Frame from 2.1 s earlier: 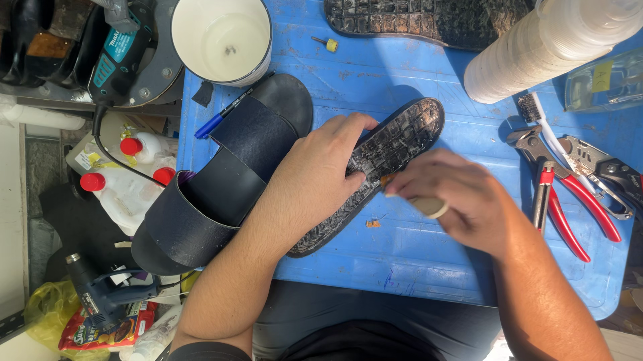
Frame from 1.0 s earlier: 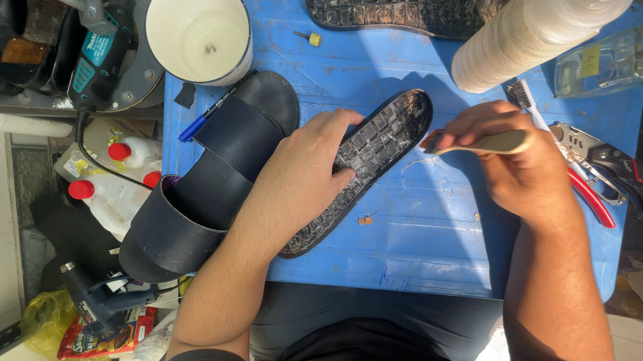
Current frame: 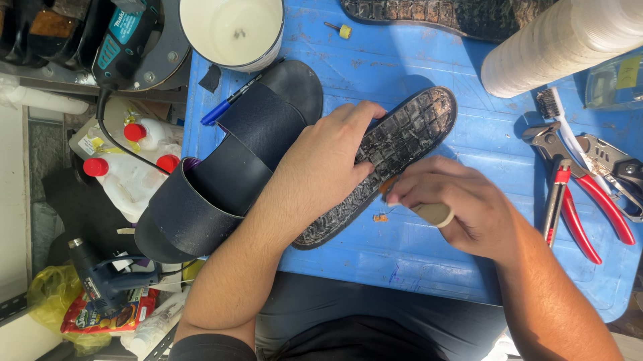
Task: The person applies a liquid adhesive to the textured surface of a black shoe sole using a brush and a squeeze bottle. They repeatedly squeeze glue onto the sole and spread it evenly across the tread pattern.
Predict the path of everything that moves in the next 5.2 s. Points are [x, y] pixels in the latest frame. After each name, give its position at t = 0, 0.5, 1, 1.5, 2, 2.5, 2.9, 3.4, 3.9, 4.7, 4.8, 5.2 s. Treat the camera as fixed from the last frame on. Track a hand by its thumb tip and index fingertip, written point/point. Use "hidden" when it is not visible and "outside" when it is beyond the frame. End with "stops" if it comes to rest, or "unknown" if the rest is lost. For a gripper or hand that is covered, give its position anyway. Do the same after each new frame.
black textured shoe sole: [375, 167] [362, 172] [282, 113] [341, 143] [380, 168] [377, 165] [365, 145] [370, 127] [386, 137] [379, 163] [381, 152] [381, 135]
wooden-handled glue brush: [420, 206] outside outside outside outside [552, 246] [522, 96] [617, 117] [619, 138] [590, 148] [595, 151] [615, 170]
white squeeze bottle: [563, 45] [563, 45] [563, 45] [563, 45] [563, 45] [563, 45] [584, 1] outside [642, 77] [618, 94] [632, 94] [590, 112]
left hand: [369, 164]/[379, 112] [365, 169]/[367, 111] [263, 140]/[268, 97] [346, 142]/[339, 55] [381, 167]/[381, 80] [375, 165]/[371, 87] [367, 142]/[350, 98] [373, 116]/[351, 81] [390, 110]/[380, 79] [392, 135]/[387, 114] [389, 121]/[378, 99] [374, 103]/[318, 43]
right hand: [419, 206]/[412, 199] outside outside outside unknown

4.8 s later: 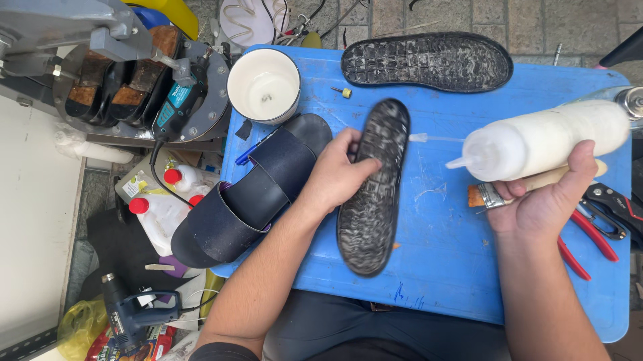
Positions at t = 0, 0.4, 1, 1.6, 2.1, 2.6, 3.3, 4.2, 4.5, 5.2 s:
black textured shoe sole: [374, 188] [373, 173] [375, 170] [375, 170] [373, 165] [367, 153] [362, 139] [354, 132] [357, 138] [372, 151]
wooden-handled glue brush: [535, 183] [546, 195] [516, 194] [519, 196] [528, 202] [533, 203] [539, 202] [538, 205] [534, 209] [489, 186]
white squeeze bottle: [545, 140] [516, 152] [488, 151] [491, 153] [496, 157] [500, 158] [504, 159] [503, 160] [500, 163] [499, 132]
left hand: [378, 163]/[371, 148] [366, 150]/[325, 109] [367, 154]/[317, 96] [368, 154]/[320, 97] [366, 150]/[316, 95] [360, 142]/[303, 91] [355, 132]/[291, 92] [348, 127]/[277, 94] [353, 131]/[285, 93] [367, 139]/[320, 89]
right hand: [594, 148]/[540, 137] [507, 171]/[531, 144] [470, 170]/[498, 143] [474, 169]/[508, 146] [480, 176]/[521, 154] [483, 182]/[543, 158] [484, 185]/[539, 158] [483, 186]/[536, 161] [483, 178]/[519, 152] [566, 137]/[508, 124]

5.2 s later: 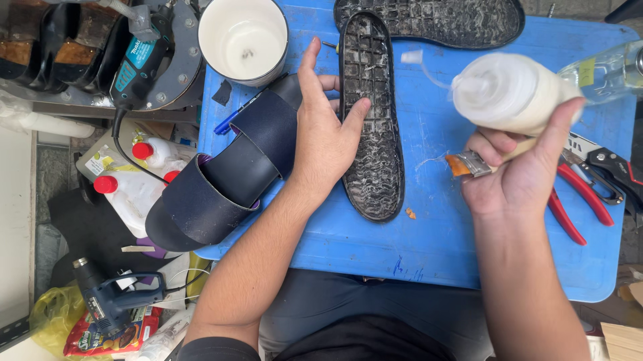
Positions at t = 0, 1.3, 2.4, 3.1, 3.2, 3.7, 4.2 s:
black textured shoe sole: [371, 117] [381, 146] [377, 145] [381, 120] [379, 120] [381, 115] [381, 113]
wooden-handled glue brush: [497, 155] [448, 143] [448, 179] [457, 174] [454, 175] [456, 185] [459, 182]
white squeeze bottle: [514, 94] [508, 68] stops
left hand: [365, 102]/[311, 41] [380, 129]/[351, 56] [380, 129]/[350, 57] [378, 117]/[326, 40] [378, 116]/[324, 40] [376, 112]/[318, 40] [375, 109]/[315, 44]
right hand: [590, 100]/[524, 84] [433, 151]/[453, 138] [433, 185]/[451, 168] [442, 181]/[457, 165] [441, 183]/[456, 168] [444, 191]/[459, 176] [444, 191]/[459, 176]

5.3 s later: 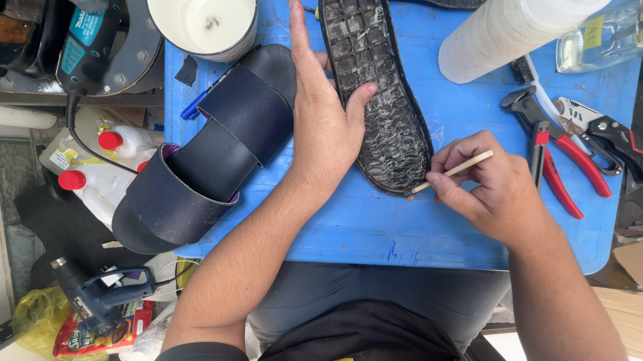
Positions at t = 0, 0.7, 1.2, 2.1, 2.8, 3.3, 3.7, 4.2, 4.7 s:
black textured shoe sole: [375, 88] [374, 97] [393, 187] [386, 192] [380, 190] [380, 188] [378, 183] [378, 184] [375, 176]
wooden-handled glue brush: [452, 171] [490, 155] [522, 150] [460, 210] [477, 200] [494, 202] [495, 199] [532, 175] [542, 161]
left hand: [370, 87]/[287, 16] [370, 92]/[279, 22] [382, 239]/[302, 161] [370, 232]/[390, 127] [372, 235]/[376, 130] [371, 235]/[374, 129] [375, 234]/[366, 131] [377, 234]/[358, 132] [365, 224]/[370, 119]
right hand: [436, 174]/[460, 160] [484, 150]/[505, 147] [528, 149]/[543, 143] [452, 216]/[463, 202] [463, 205]/[473, 193] [469, 202]/[479, 188] [480, 197]/[494, 186] [520, 162]/[529, 167] [538, 167]/[538, 155]

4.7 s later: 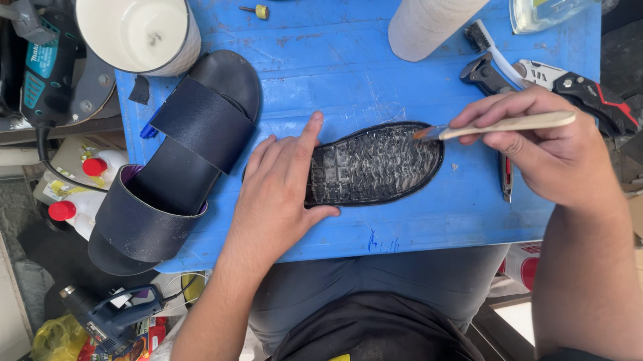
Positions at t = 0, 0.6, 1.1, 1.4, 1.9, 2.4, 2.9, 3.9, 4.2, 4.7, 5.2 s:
black textured shoe sole: [345, 168] [342, 167] [341, 166] [342, 167] [324, 166] [324, 166] [324, 166] [308, 173] [301, 174] [312, 172] [313, 176]
wooden-handled glue brush: [492, 126] [457, 143] [449, 133] [506, 114] [513, 121] [486, 114] [431, 120] [494, 64] [504, 71] [461, 93] [454, 94]
white squeeze bottle: [430, 22] [430, 22] [430, 22] [430, 22] [430, 22] [430, 22] [430, 22] outside [495, 11] [462, 30] [451, 30]
left hand: [337, 219]/[313, 117] [336, 217]/[311, 114] [337, 217]/[312, 119] [344, 226]/[312, 129] [321, 320]/[266, 214] outside/[259, 250] [318, 201]/[274, 113] [320, 190]/[265, 113] [310, 178]/[251, 107] [321, 174]/[254, 98] [326, 179]/[252, 100]
right hand: [489, 133]/[487, 121] [451, 159]/[451, 140] [441, 152]/[439, 120] [505, 122]/[506, 96] [549, 99]/[526, 92] [515, 101]/[491, 92] [472, 85]/[452, 88] outside [461, 57]/[477, 8] [412, 75]/[447, 28] [407, 74]/[435, 32]

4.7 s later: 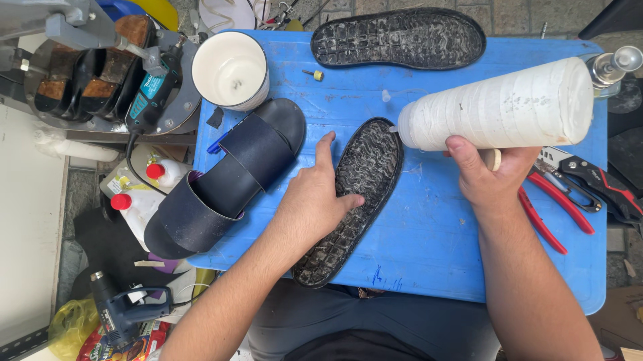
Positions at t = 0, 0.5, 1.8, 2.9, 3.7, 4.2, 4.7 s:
black textured shoe sole: [351, 203] [351, 206] [352, 206] [347, 213] stops
wooden-handled glue brush: [491, 158] [485, 158] [510, 149] [446, 139] [452, 135] [418, 147] [413, 156]
white squeeze bottle: [495, 110] [486, 109] [493, 106] [470, 75] [475, 83] stops
left hand: [361, 203]/[323, 132] [363, 208]/[320, 133] [364, 207]/[318, 137] [352, 218]/[320, 149] [353, 225]/[336, 163] stops
right hand: [452, 137]/[485, 109] [448, 135]/[475, 110] [473, 130]/[490, 103] [510, 74]/[443, 71] [442, 141]/[462, 128] [409, 140]/[422, 139] [406, 142]/[418, 143]

